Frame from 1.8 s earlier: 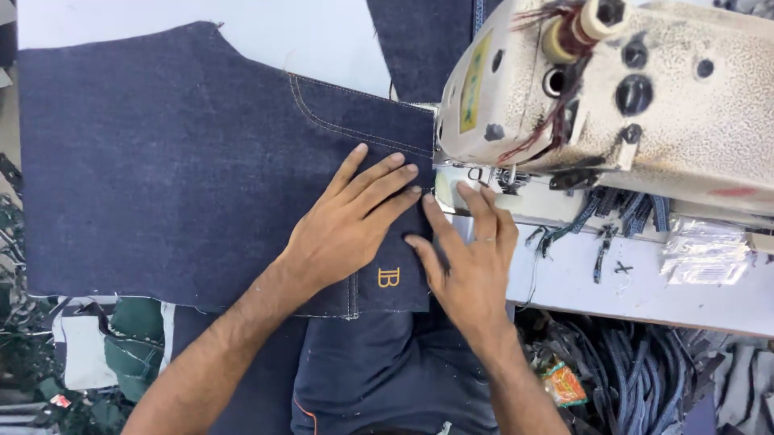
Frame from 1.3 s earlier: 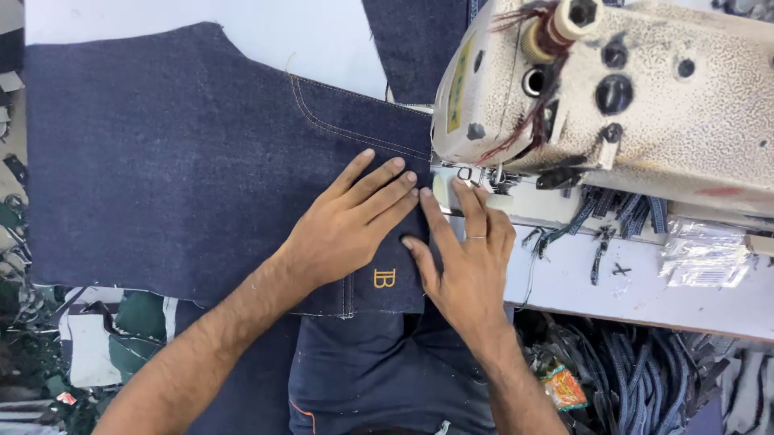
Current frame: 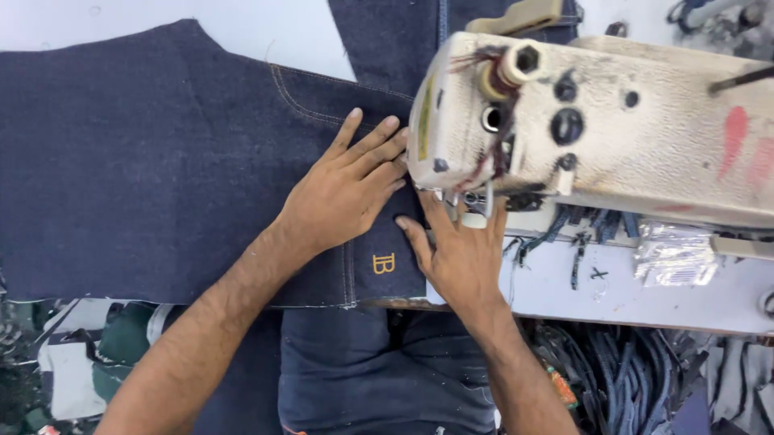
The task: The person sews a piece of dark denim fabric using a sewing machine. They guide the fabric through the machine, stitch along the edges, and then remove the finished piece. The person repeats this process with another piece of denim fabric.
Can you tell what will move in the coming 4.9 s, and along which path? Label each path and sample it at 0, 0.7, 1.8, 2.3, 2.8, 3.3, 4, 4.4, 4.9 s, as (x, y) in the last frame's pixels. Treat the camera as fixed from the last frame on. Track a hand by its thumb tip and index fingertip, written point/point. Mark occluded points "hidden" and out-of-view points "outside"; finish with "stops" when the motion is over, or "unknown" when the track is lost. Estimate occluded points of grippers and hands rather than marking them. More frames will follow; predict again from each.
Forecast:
denim panel with gold B logo: (193, 175) (202, 183) (208, 195) (169, 169) (178, 167) (186, 153) (196, 123) (204, 86) (161, 96)
blue denim belt loop strip: hidden (630, 235) hidden hidden hidden hidden (366, 94) (351, 68) (331, 33)
left hand: (396, 185)/(408, 157) (367, 301)/(378, 283) (370, 185)/(371, 175) (387, 163)/(387, 154) (389, 170)/(395, 153) (381, 171)/(394, 143) (386, 237)/(391, 214) (396, 156)/(401, 139) (339, 163)/(356, 108)
right hand: (405, 223)/(427, 187) (622, 234)/(630, 232) (399, 218)/(424, 194) (405, 215)/(418, 195) (408, 214)/(420, 183) (405, 218)/(429, 189) (392, 250)/(402, 220) (397, 210)/(411, 170) (360, 363)/(360, 344)

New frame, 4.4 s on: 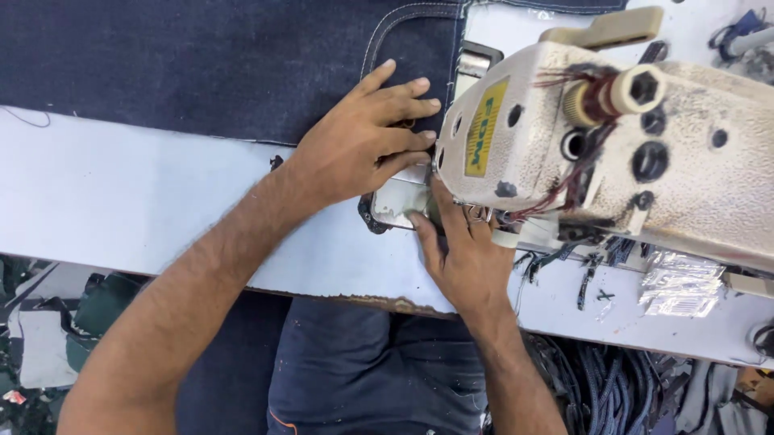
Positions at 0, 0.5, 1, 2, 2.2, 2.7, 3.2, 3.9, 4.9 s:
denim panel with gold B logo: (230, 60) (182, 66) (226, 229) (295, 250) (300, 244) (299, 238) (275, 212) (286, 186) (290, 198)
blue denim belt loop strip: (390, 63) (374, 22) (299, 133) (293, 130) (297, 128) (296, 122) (293, 116) (301, 88) (291, 112)
left hand: (421, 161)/(428, 143) (362, 161)/(388, 105) (402, 234)/(402, 161) (407, 216)/(421, 170) (401, 219)/(401, 198) (384, 201)/(389, 191) (400, 218)/(413, 179) (412, 191)/(422, 150) (391, 304)/(400, 252)
right hand: (415, 216)/(436, 177) (356, 365)/(359, 347) (292, 340)/(289, 314) (407, 231)/(441, 187) (415, 236)/(439, 208) (429, 213)/(441, 209) (414, 224)/(431, 190) (398, 310)/(415, 293) (380, 329)/(382, 308)

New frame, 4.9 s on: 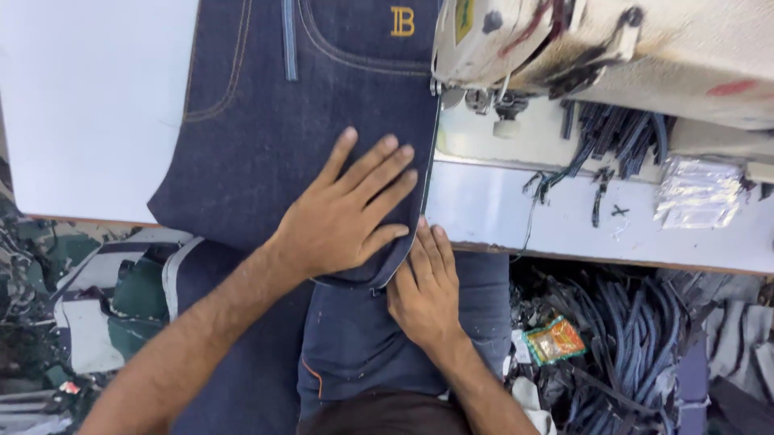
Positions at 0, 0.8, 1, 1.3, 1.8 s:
denim panel with gold B logo: (296, 133) (296, 52) (292, 24) (293, 1) outside
blue denim belt loop strip: (289, 36) outside outside hidden hidden
left hand: (406, 229)/(410, 175) (393, 194)/(407, 170) (397, 156)/(410, 132) (400, 112)/(415, 102) (388, 108)/(412, 99)
right hand: (398, 269)/(398, 245) (405, 211)/(425, 178) (413, 171)/(430, 137) (425, 133)/(436, 117) (423, 154)/(440, 126)

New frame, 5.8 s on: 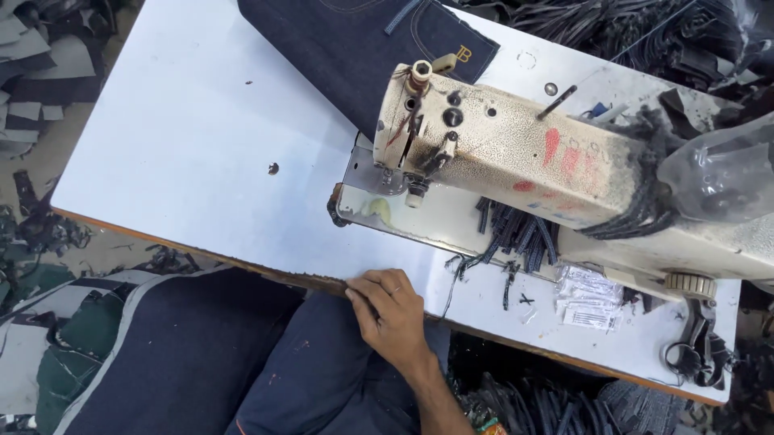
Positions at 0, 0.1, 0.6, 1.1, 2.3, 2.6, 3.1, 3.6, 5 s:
denim panel with gold B logo: (357, 54) (357, 54) (357, 54) (357, 54) (394, 78) (400, 82) stops
denim panel with coin pocket: (181, 356) (181, 356) (339, 322) (424, 383) (303, 216) (301, 212) (305, 152) (291, 162) hidden
left hand: (152, 411)/(165, 375) (168, 379)/(183, 344) (291, 351)/(305, 300) (298, 289)/(318, 282) unknown
right hand: (351, 292)/(351, 282) (343, 306)/(340, 294) (371, 393)/(379, 373) outside (343, 232)/(349, 199) (349, 239)/(353, 205) (369, 232)/(371, 214) (264, 318)/(255, 307) (332, 255)/(345, 222)

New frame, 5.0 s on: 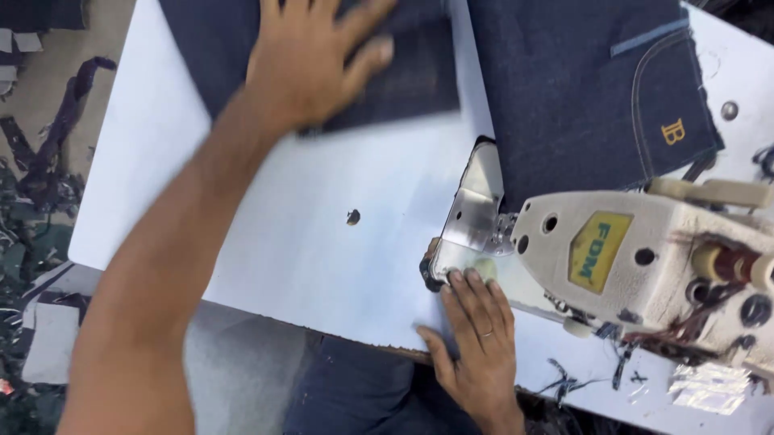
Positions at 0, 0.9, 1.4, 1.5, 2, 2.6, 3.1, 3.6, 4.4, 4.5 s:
denim panel with coin pocket: hidden (333, 225) (331, 225) (334, 224) (314, 194) (313, 198) (314, 202) (343, 232) (347, 261) (348, 259)
right hand: (425, 328)/(444, 290) (398, 363)/(406, 346) (398, 358)/(405, 342) (397, 359)/(405, 343) (383, 292)/(402, 252) (368, 302)/(389, 257) (370, 310)/(392, 263) (421, 372)/(413, 350) (421, 379)/(419, 364) (423, 379)/(421, 365)

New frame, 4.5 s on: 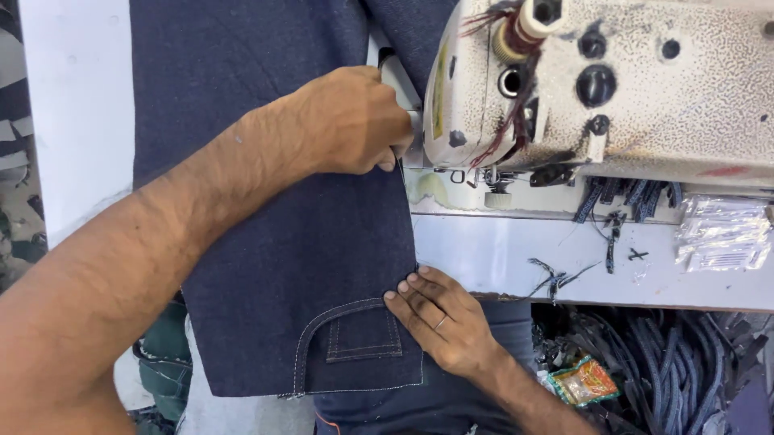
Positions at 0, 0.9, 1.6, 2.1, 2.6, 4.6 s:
denim panel with coin pocket: (290, 205) (292, 193) (287, 178) (287, 123) (292, 121) (248, 139)
left hand: (395, 166)/(383, 144) (423, 207)/(416, 165) (411, 143)/(414, 107) (404, 45)/(422, 16) (389, 197)/(406, 176) (168, 168)/(149, 192)
right hand: (400, 310)/(391, 294) (426, 321)/(415, 301) (416, 288)/(402, 258) (411, 207)/(394, 175) (426, 246)/(400, 215) (421, 237)/(436, 203)

